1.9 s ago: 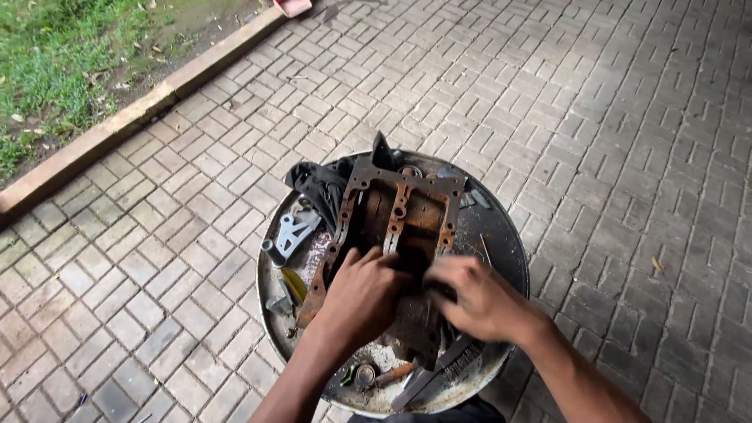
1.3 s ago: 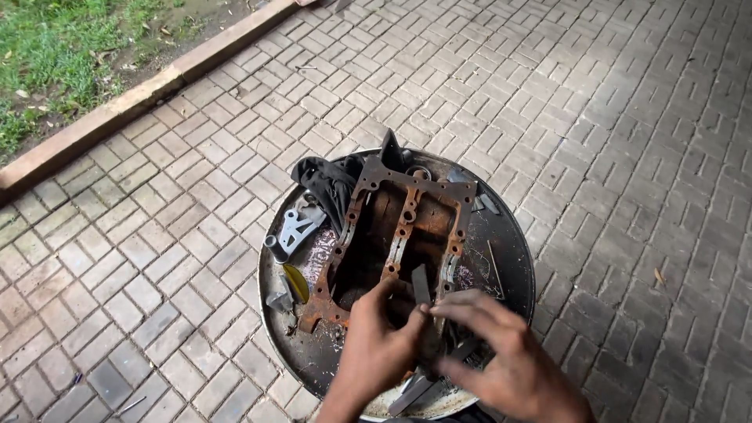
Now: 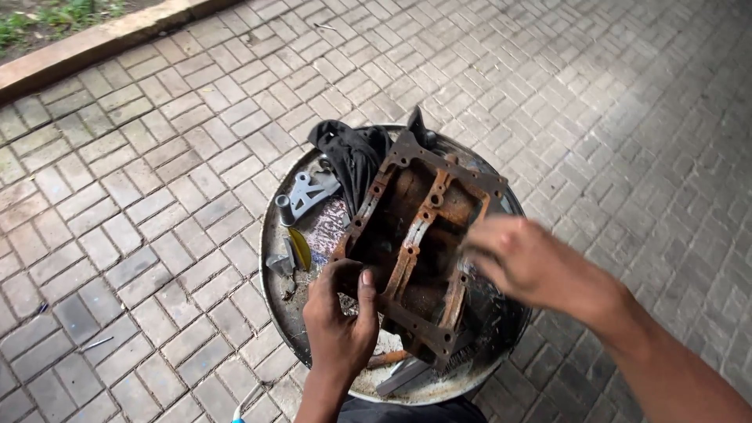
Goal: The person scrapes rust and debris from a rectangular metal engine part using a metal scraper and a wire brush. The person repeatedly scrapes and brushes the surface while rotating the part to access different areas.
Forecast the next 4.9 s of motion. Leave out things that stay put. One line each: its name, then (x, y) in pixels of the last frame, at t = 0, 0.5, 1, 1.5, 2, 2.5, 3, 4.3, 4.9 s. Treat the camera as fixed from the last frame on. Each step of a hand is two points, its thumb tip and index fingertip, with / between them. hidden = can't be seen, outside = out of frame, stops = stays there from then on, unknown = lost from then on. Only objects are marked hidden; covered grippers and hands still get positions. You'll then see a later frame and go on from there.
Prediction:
flat metal scraper blade: (470, 250) (487, 265) (483, 267) (476, 262) (476, 259) (475, 258) (459, 264) (461, 256) (452, 263)
left hand: (368, 278)/(364, 271) (369, 280)/(366, 272) (367, 281)/(362, 271) (381, 290)/(375, 284) stops
right hand: (466, 260)/(468, 267) (505, 280)/(497, 273) (491, 282)/(485, 272) (488, 283)/(485, 270) (488, 275)/(483, 265) (484, 273)/(481, 276) (477, 282)/(473, 279) (474, 273)/(473, 272) (468, 280)/(464, 280)

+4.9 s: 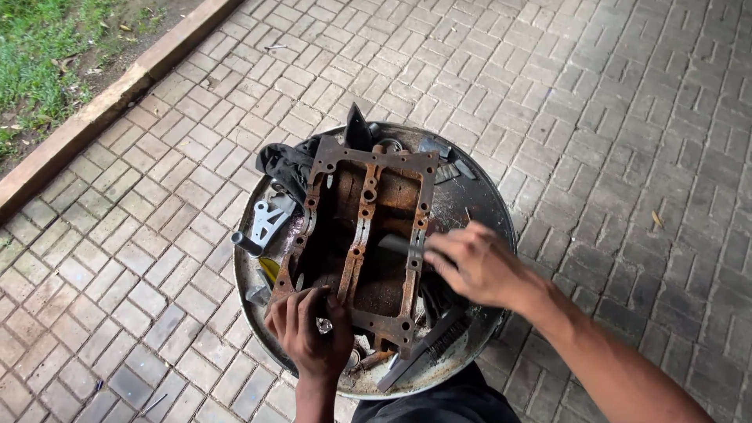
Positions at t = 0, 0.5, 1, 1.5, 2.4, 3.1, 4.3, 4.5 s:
flat metal scraper blade: (409, 248) (422, 228) (446, 261) (440, 274) (450, 281) (451, 270) (431, 253) (430, 254)
right hand: (427, 260)/(427, 260) (445, 245)/(449, 253) (460, 275)/(468, 278) (449, 278)/(447, 291) (461, 286)/(455, 291) (470, 285)/(461, 286) (465, 251)/(428, 249) (457, 259)/(428, 252)

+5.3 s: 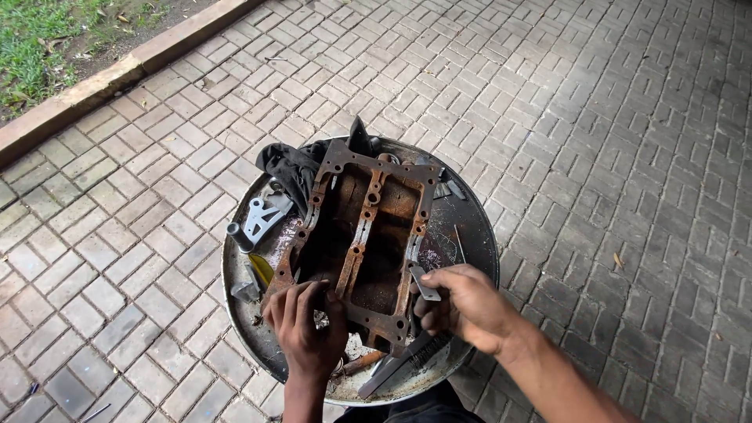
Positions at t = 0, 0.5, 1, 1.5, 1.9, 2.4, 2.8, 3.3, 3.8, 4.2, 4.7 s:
flat metal scraper blade: (424, 284) (452, 276) (429, 258) (425, 260) (422, 262) hidden hidden hidden hidden (427, 257) (418, 247)
right hand: (426, 281)/(415, 291) (464, 261)/(451, 271) (452, 271)/(444, 267) (436, 251)/(410, 252) (426, 266)/(427, 280) (444, 251)/(420, 246) (447, 253)/(412, 249) (440, 243)/(416, 243) (442, 239)/(416, 250) (471, 237)/(428, 253) (433, 247)/(414, 245)

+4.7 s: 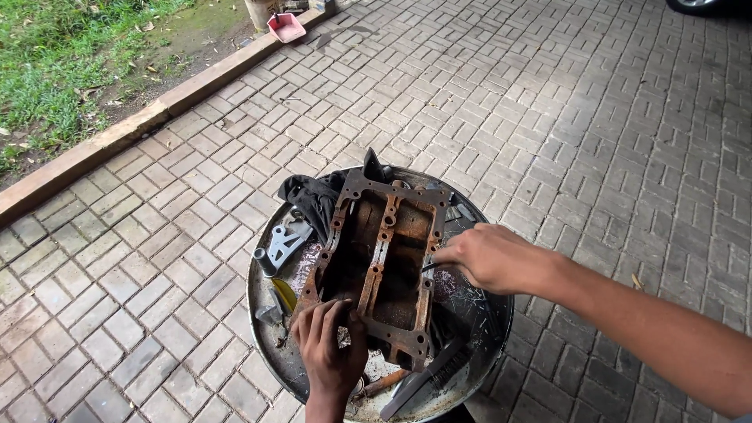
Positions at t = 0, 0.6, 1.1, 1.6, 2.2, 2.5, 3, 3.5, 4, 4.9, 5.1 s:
flat metal scraper blade: (435, 266) (443, 269) (450, 271) (443, 284) (432, 292) (438, 287) (472, 269) (488, 288) (497, 294) (435, 310) (430, 322)
left hand: (353, 312)/(349, 303) (350, 313)/(350, 305) (353, 311)/(353, 303) (351, 310)/(347, 303) (350, 306)/(347, 299) (351, 306)/(351, 297) (370, 318)/(362, 306) (454, 292)/(414, 245) (457, 320)/(445, 283) (400, 339)/(403, 327) (439, 366)/(424, 345)
right hand: (449, 265)/(431, 265) (458, 267)/(470, 283) (458, 280)/(465, 296) (446, 291)/(449, 298) (441, 305)/(439, 302) (444, 299)/(438, 281) (472, 273)/(465, 275) (490, 290)/(483, 308) (499, 295)/(486, 308) (432, 310)/(434, 335) (428, 325)/(430, 341)

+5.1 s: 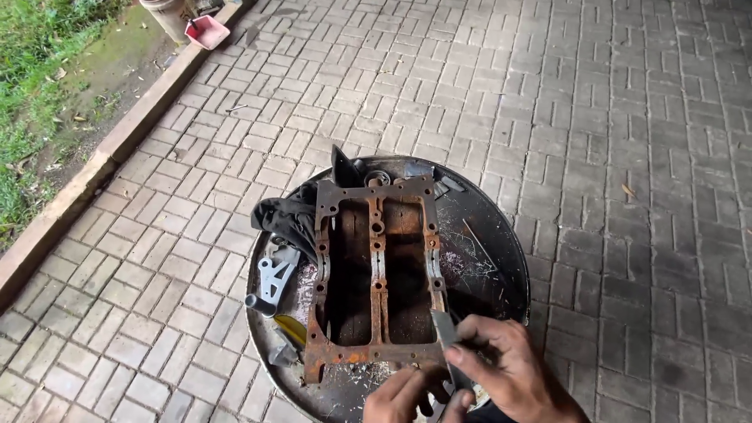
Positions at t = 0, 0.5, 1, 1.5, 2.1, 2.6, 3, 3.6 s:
flat metal scraper blade: (450, 344) (453, 355) (457, 366) (458, 360) (454, 377) (455, 385) (443, 380) hidden
left hand: (473, 392)/(450, 367) (319, 341)/(313, 331) (318, 336)/(300, 322) (318, 335)/(303, 323) (319, 339)/(304, 322) (319, 340)/(303, 322) (357, 407)/(361, 403) (415, 393)/(430, 414)
right hand: (450, 352)/(456, 364) (455, 365)/(467, 381) (459, 381)/(451, 382) (459, 373)/(461, 382) (452, 394)/(458, 407) (450, 388)/(451, 406) (438, 386)/(445, 414) (504, 407)/(490, 381)

